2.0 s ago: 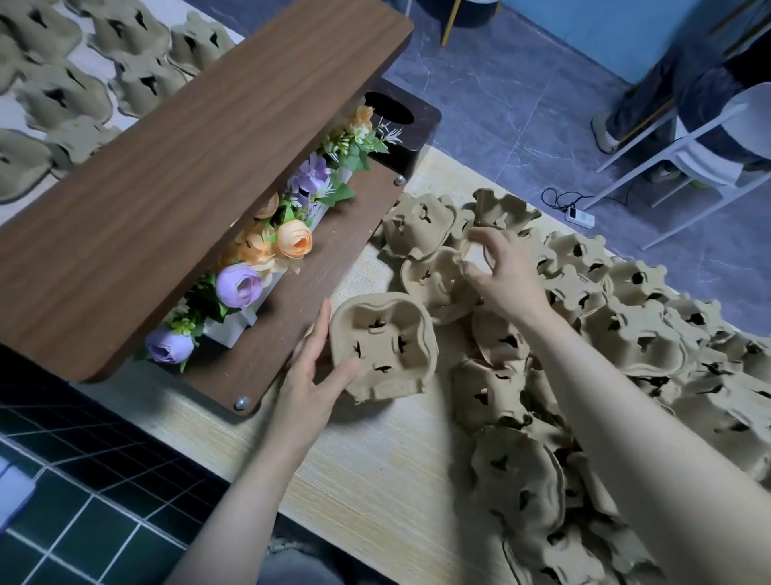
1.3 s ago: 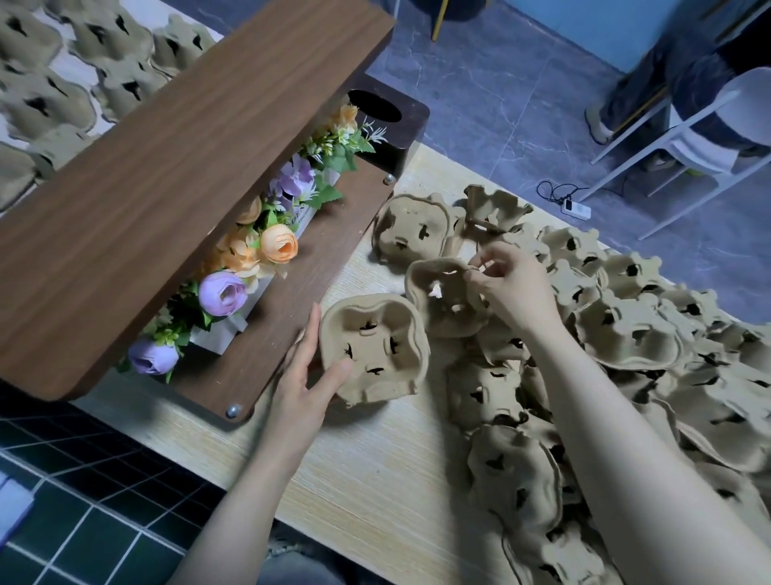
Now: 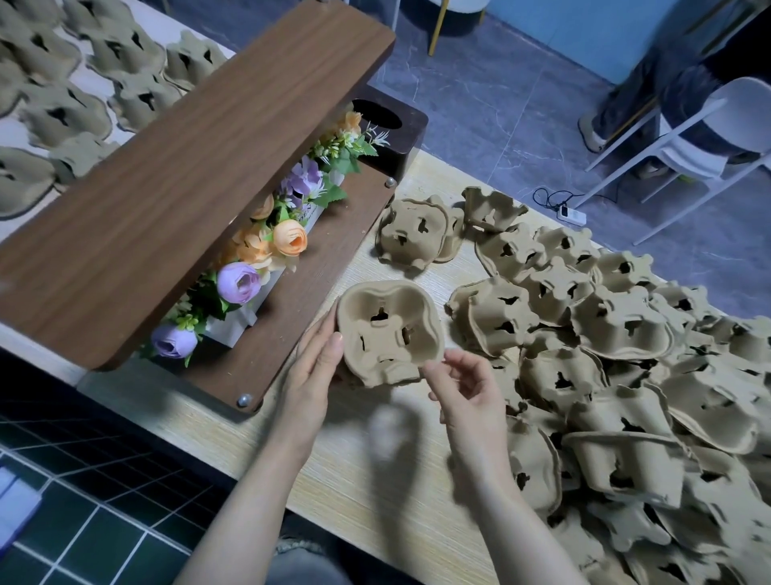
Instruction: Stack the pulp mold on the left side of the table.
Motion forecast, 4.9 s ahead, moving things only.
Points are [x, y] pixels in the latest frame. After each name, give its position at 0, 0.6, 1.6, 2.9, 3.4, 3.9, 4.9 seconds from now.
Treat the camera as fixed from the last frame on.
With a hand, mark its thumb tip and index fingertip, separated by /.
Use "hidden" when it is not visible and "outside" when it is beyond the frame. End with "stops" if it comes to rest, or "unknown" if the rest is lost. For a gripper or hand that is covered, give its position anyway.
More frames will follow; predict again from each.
stack of brown pulp molds: [383, 359] [382, 346] [382, 334] [371, 367] [373, 367] [389, 343] [382, 334]
brown pulp cup holder: [413, 233] [413, 233] [408, 228] [414, 303] [399, 310] [392, 325] [382, 327]
brown pulp cup holder: [452, 236] [452, 236] [452, 236] [452, 236] [452, 236] [452, 236] [430, 226]
left hand: [340, 335]/[348, 301] [340, 324]/[338, 291] [355, 331]/[337, 283] [378, 316]/[366, 337] [360, 311]/[360, 311] [355, 320]/[351, 318] [354, 329]/[346, 281]
right hand: [428, 360]/[440, 353] [431, 340]/[434, 330] [431, 254]/[441, 240] [402, 352]/[399, 338] [456, 304]/[455, 290] [443, 328]/[448, 317] [445, 235]/[451, 203]

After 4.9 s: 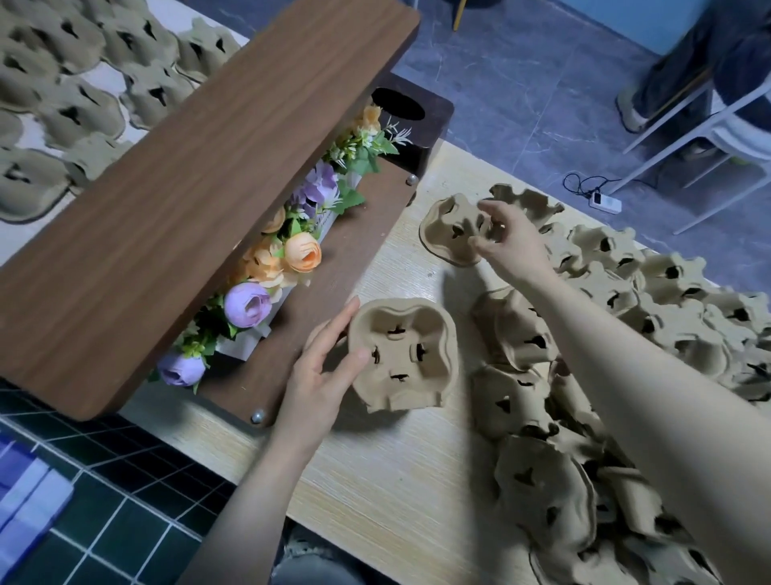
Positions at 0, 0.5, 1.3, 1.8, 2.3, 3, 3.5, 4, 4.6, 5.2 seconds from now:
stack of brown pulp molds: [402, 357] [402, 354] [402, 357] [401, 357] [393, 393] [406, 381] [404, 364] stops
brown pulp cup holder: [455, 229] [455, 230] [453, 261] [472, 302] [427, 378] [416, 374] [406, 373] stops
brown pulp cup holder: [523, 328] [523, 328] [523, 328] [523, 328] [523, 328] [523, 328] [523, 328] [532, 338] [526, 330] [542, 354]
left hand: [371, 353]/[364, 298] [381, 353]/[373, 297] [377, 356]/[372, 301] [373, 358]/[367, 311] [362, 334]/[377, 328] [365, 349]/[375, 322] [351, 349]/[357, 316] [384, 365]/[351, 299] [373, 370]/[358, 301] [371, 369]/[356, 303]
right hand: [471, 239]/[479, 203] [462, 242]/[465, 199] [456, 273]/[476, 224] [490, 301]/[489, 293] [445, 378]/[452, 386] [468, 360]/[481, 332] [459, 359]/[464, 336] [523, 322]/[537, 298] [545, 319]/[557, 292] [539, 338]/[557, 324]

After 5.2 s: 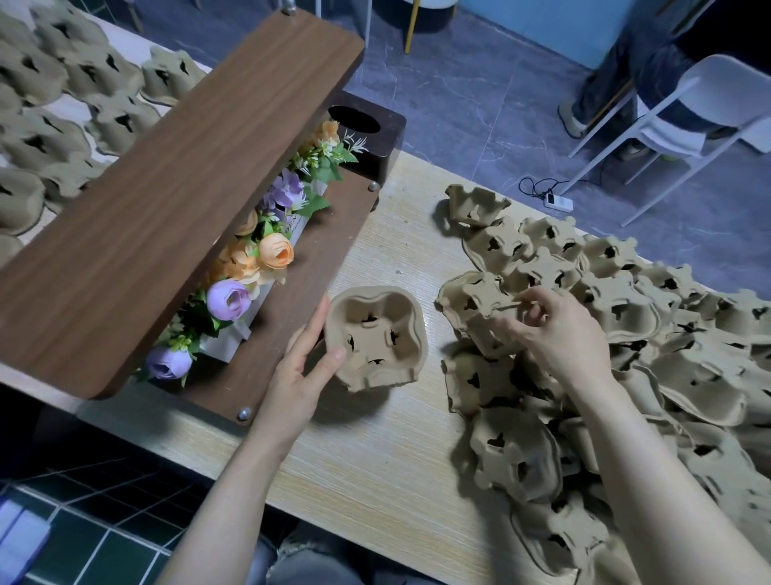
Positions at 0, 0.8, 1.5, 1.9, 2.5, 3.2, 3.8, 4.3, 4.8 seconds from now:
stack of brown pulp molds: [376, 340] [378, 367] [376, 346] [378, 341] [377, 341] [377, 340] [374, 366] [380, 371] [376, 348]
brown pulp cup holder: [496, 323] [397, 316] [374, 337] [378, 331] [378, 327] [378, 327] hidden hidden hidden
brown pulp cup holder: [467, 299] [467, 299] [467, 299] [467, 299] [465, 297] [475, 265] [387, 320] [364, 331] [371, 345]
left hand: [347, 350]/[329, 295] [340, 336]/[354, 313] [336, 337]/[342, 329] [343, 335]/[332, 297] [338, 338]/[331, 293] [342, 337]/[342, 295] [339, 319]/[357, 313] [335, 332]/[346, 348] [337, 350]/[328, 341]
right hand: [496, 314]/[511, 301] [449, 348]/[458, 335] [431, 344]/[428, 320] [422, 336]/[421, 315] [476, 282]/[484, 266] [476, 289]/[500, 246] [405, 341]/[431, 269] [423, 332]/[420, 306] [429, 334]/[430, 316]

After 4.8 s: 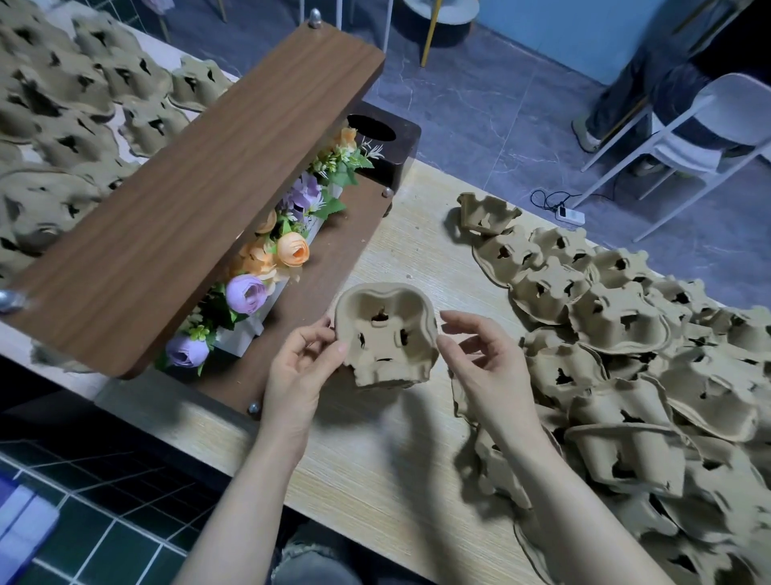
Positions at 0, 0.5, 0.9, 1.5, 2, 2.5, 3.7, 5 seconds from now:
stack of brown pulp molds: [385, 347] [386, 337] [407, 288] [413, 267] [413, 262] [414, 283] [414, 279] [417, 266]
brown pulp cup holder: [385, 332] [386, 327] [409, 277] [415, 250] [416, 243] hidden hidden hidden
brown pulp cup holder: [487, 213] [487, 213] [487, 213] [488, 212] [498, 195] [433, 219] [417, 258] [420, 251]
brown pulp cup holder: [506, 256] [506, 256] [506, 256] [506, 256] [506, 256] [506, 256] [506, 256] [485, 247]
left hand: [348, 347]/[339, 339] [365, 336]/[350, 296] [395, 293]/[365, 256] [396, 278]/[375, 233] [392, 275]/[386, 238] [372, 252]/[382, 234] [389, 269]/[373, 225] [394, 270]/[379, 227]
right hand: [438, 335]/[440, 317] [408, 354]/[419, 314] [435, 301]/[433, 269] [500, 216]/[507, 192] [517, 207]/[516, 202] [462, 262]/[453, 255] [450, 285]/[440, 276] [480, 256]/[511, 206]

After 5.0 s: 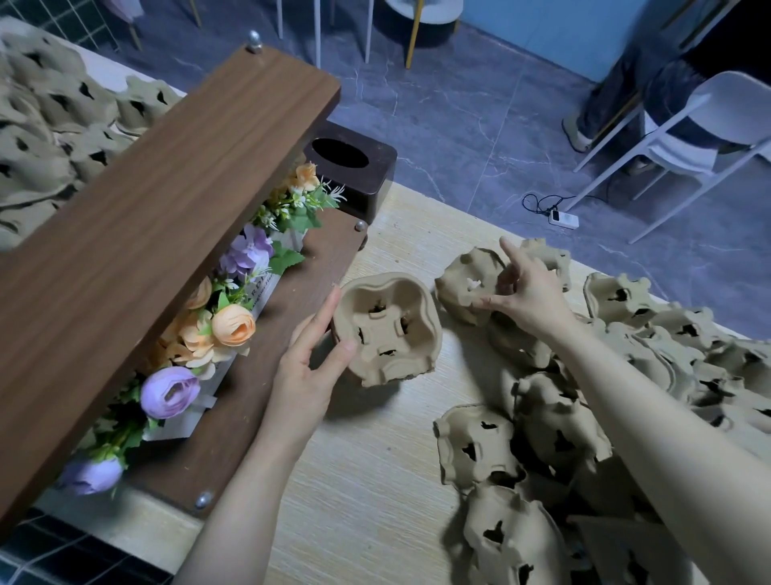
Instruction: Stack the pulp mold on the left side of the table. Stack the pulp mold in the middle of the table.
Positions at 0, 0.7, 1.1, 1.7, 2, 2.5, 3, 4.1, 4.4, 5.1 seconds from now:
stack of brown pulp molds: [387, 332] [386, 332] [387, 331] [378, 365] [383, 365] [384, 343] [386, 338] [420, 214] stops
brown pulp cup holder: [471, 286] [483, 318] [502, 273] [394, 327] [396, 325] [384, 327] [386, 328] [427, 196] stops
brown pulp cup holder: [545, 261] [545, 261] [545, 261] [545, 261] [545, 261] [545, 261] [545, 261] [545, 261] [545, 261] [500, 262]
left hand: [359, 341]/[342, 286] [360, 339]/[341, 284] [355, 334]/[344, 285] [325, 308]/[348, 285] [341, 314]/[345, 279] [355, 315]/[338, 270] [351, 314]/[349, 283] [413, 210]/[386, 173] [410, 209]/[382, 175] [408, 443]/[407, 395]
right hand: [465, 300]/[499, 238] [472, 323]/[495, 305] [527, 318]/[543, 300] [444, 364]/[440, 345] [450, 356]/[440, 335] [441, 378]/[425, 330] [369, 410]/[435, 336] [432, 255]/[454, 197] [445, 255]/[462, 192] [486, 263]/[509, 240]

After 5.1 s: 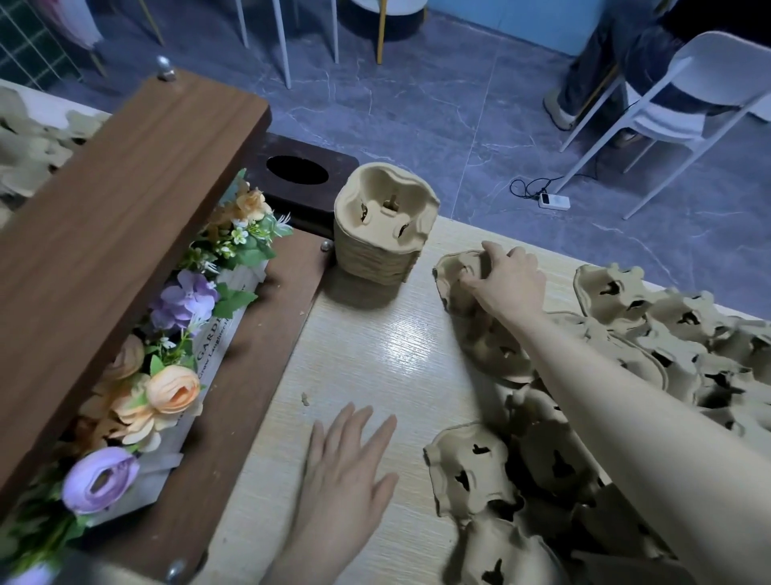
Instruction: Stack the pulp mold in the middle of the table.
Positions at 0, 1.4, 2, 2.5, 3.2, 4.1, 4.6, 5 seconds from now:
brown pulp cup holder: [467, 280] [399, 575] outside outside outside outside outside outside
left hand: [395, 478]/[391, 424] [364, 551]/[365, 493] outside/[464, 522] [525, 578]/[544, 537] outside/[577, 552] outside outside outside/[695, 584]
right hand: [465, 269]/[488, 241] outside/[483, 583] outside outside outside outside outside outside

